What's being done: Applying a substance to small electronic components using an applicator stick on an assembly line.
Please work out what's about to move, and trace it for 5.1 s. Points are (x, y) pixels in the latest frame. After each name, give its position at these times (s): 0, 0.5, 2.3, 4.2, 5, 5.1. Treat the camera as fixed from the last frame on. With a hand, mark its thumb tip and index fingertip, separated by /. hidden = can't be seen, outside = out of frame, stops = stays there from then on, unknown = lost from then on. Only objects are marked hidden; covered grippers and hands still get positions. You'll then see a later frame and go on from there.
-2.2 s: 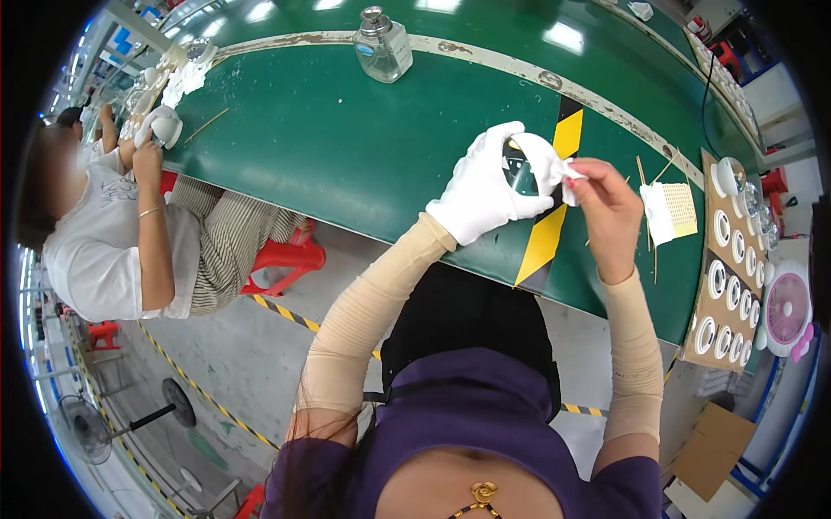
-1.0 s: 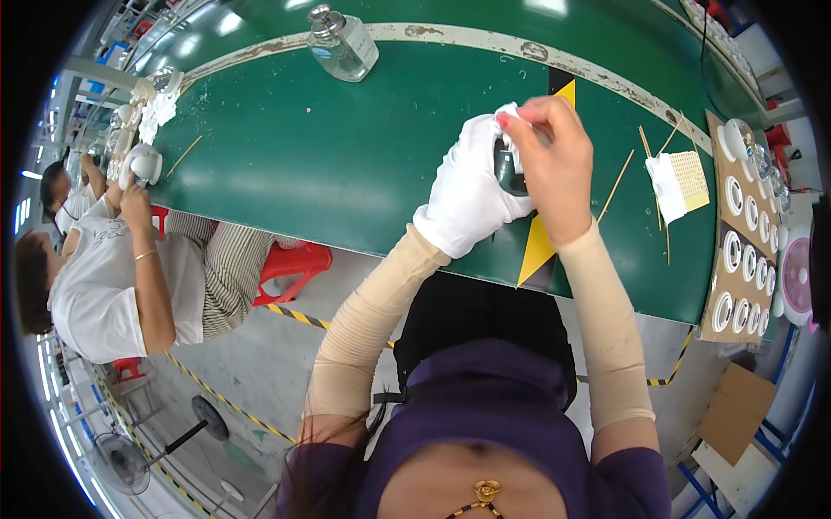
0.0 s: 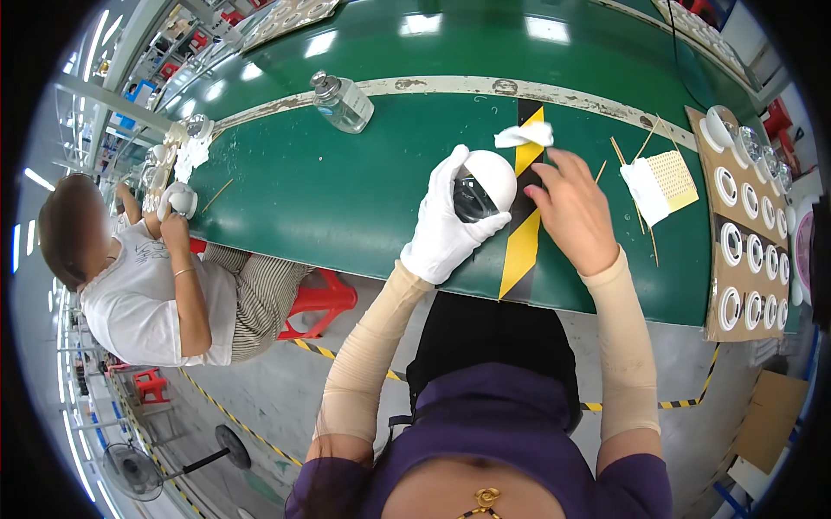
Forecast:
small white wiping cloth: (525, 135) (525, 135) (525, 135) (525, 135) (406, 63) (366, 64)
right hand: (533, 182)/(536, 164) (560, 188)/(555, 161) unknown

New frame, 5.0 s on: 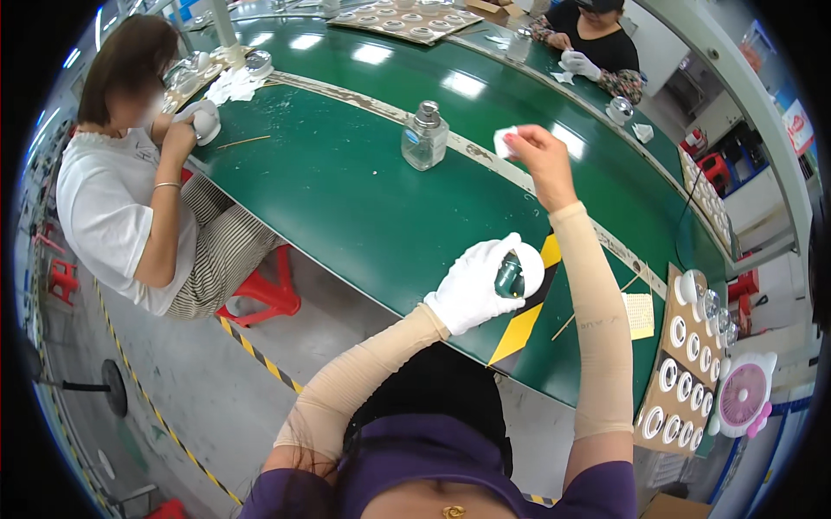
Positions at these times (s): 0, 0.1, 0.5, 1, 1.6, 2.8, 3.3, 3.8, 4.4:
small white wiping cloth: (505, 143) (472, 121) (430, 113) (433, 106) (537, 288) (527, 263) (528, 278) (550, 262) (536, 290)
right hand: (508, 137)/(505, 134) (474, 119)/(474, 116) (433, 119)/(431, 113) (439, 114)/(434, 109) (530, 294)/(532, 290) (515, 280)/(520, 278) (515, 287)/(521, 287) (552, 265)/(548, 263) (518, 287)/(533, 275)

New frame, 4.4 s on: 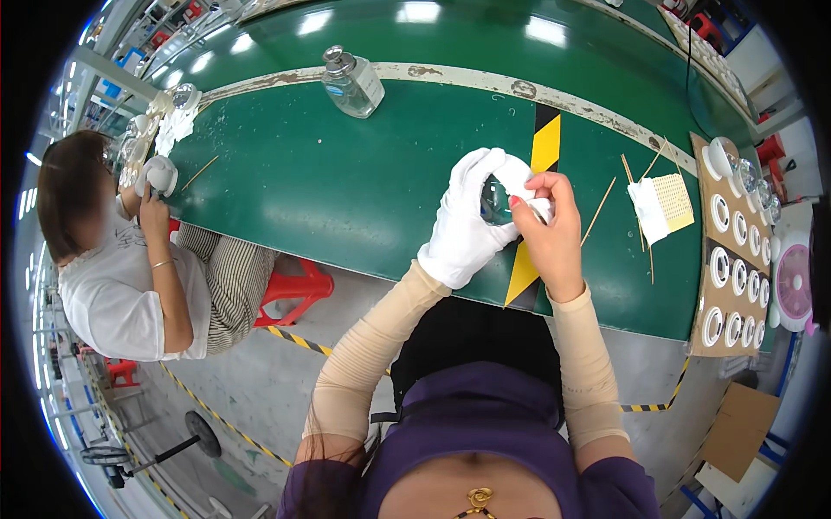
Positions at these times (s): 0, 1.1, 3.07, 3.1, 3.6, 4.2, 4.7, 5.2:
small white wiping cloth: (535, 205) (560, 188) stops
thin wooden applicator stick: (599, 211) (585, 220) (548, 257) (548, 257) (539, 253) (540, 267) stops
right hand: (515, 206)/(528, 187) (610, 206)/(604, 196) (532, 222)/(542, 223) (532, 224)/(542, 225) (528, 219)/(529, 210) (527, 229)/(527, 222) (527, 228)/(525, 220) (519, 212)/(519, 208)

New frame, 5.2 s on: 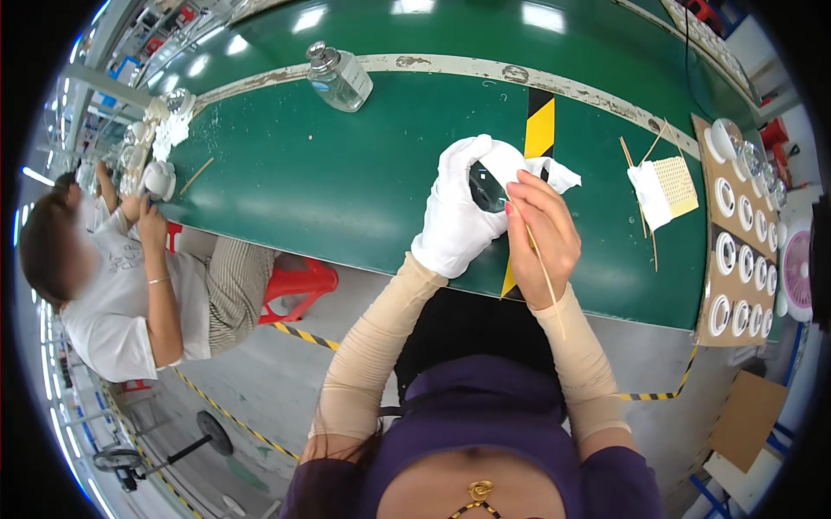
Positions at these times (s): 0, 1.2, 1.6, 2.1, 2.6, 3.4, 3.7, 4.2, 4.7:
right hand: (513, 202)/(513, 198) (517, 211)/(520, 228) (515, 214)/(515, 229) (524, 215)/(518, 231) (519, 216)/(515, 231) (516, 214)/(510, 231) (517, 215)/(513, 230) (515, 208)/(511, 224) (512, 214)/(511, 231)

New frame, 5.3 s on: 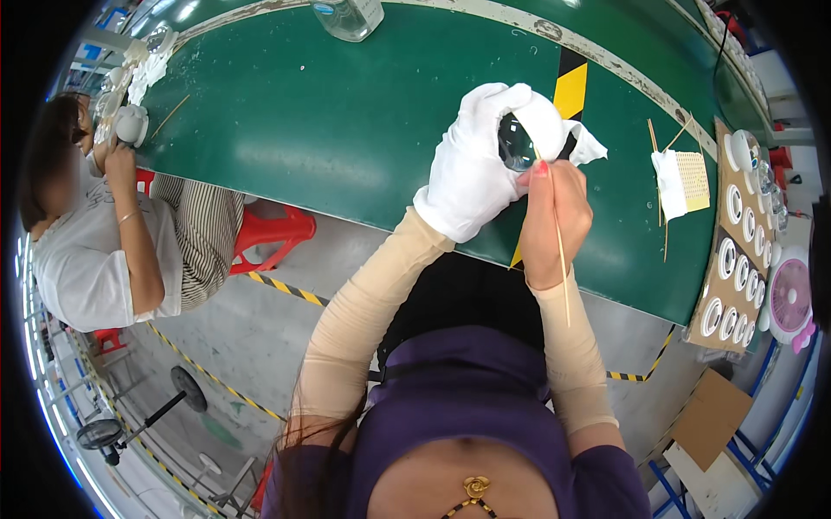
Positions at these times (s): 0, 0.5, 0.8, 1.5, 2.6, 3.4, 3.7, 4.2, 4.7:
thin wooden applicator stick: (558, 234) (558, 239) (558, 240) (548, 238) (631, 230) (627, 176) (630, 168) (650, 187) (234, 160)
right hand: (533, 168)/(529, 187) (534, 171)/(529, 190) (535, 172)/(527, 193) (537, 177)/(525, 189) (605, 172)/(595, 149) (550, 138)/(550, 126) (542, 132)/(542, 131) (562, 134)/(551, 118) (531, 78)/(518, 53)

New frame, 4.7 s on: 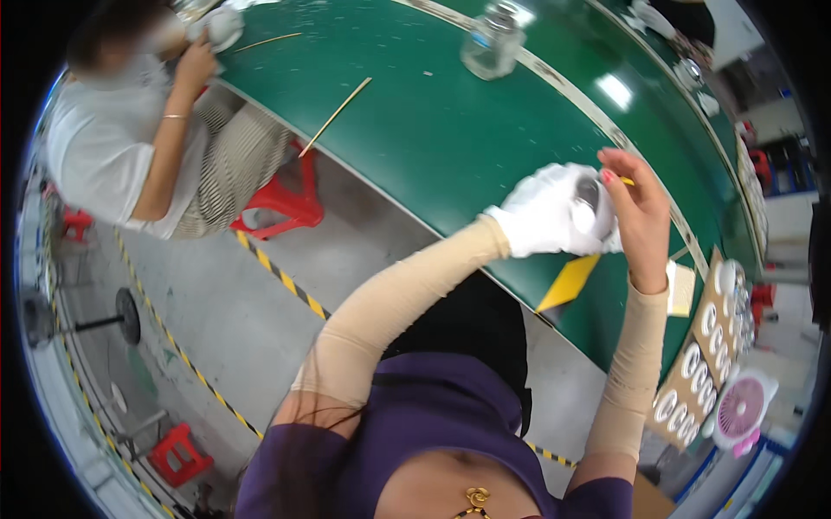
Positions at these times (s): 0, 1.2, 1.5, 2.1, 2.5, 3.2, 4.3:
white and clear dome-shaped component: (592, 208) (579, 214) (579, 214) (586, 212) (569, 215) stops
thin wooden applicator stick: (335, 117) (383, 77) (565, 258) (636, 263) (609, 259) (591, 286) (593, 278)
left hand: (602, 250)/(596, 180) (382, 100)/(387, 90) (558, 262)/(567, 257) (583, 249)/(582, 170) (562, 247)/(575, 176) stops
right hand: (607, 175)/(606, 153) (571, 287)/(565, 273) (554, 278)/(566, 258) (617, 249)/(619, 233) (593, 230)/(595, 222) (584, 254)/(581, 244) (580, 250)/(579, 240)

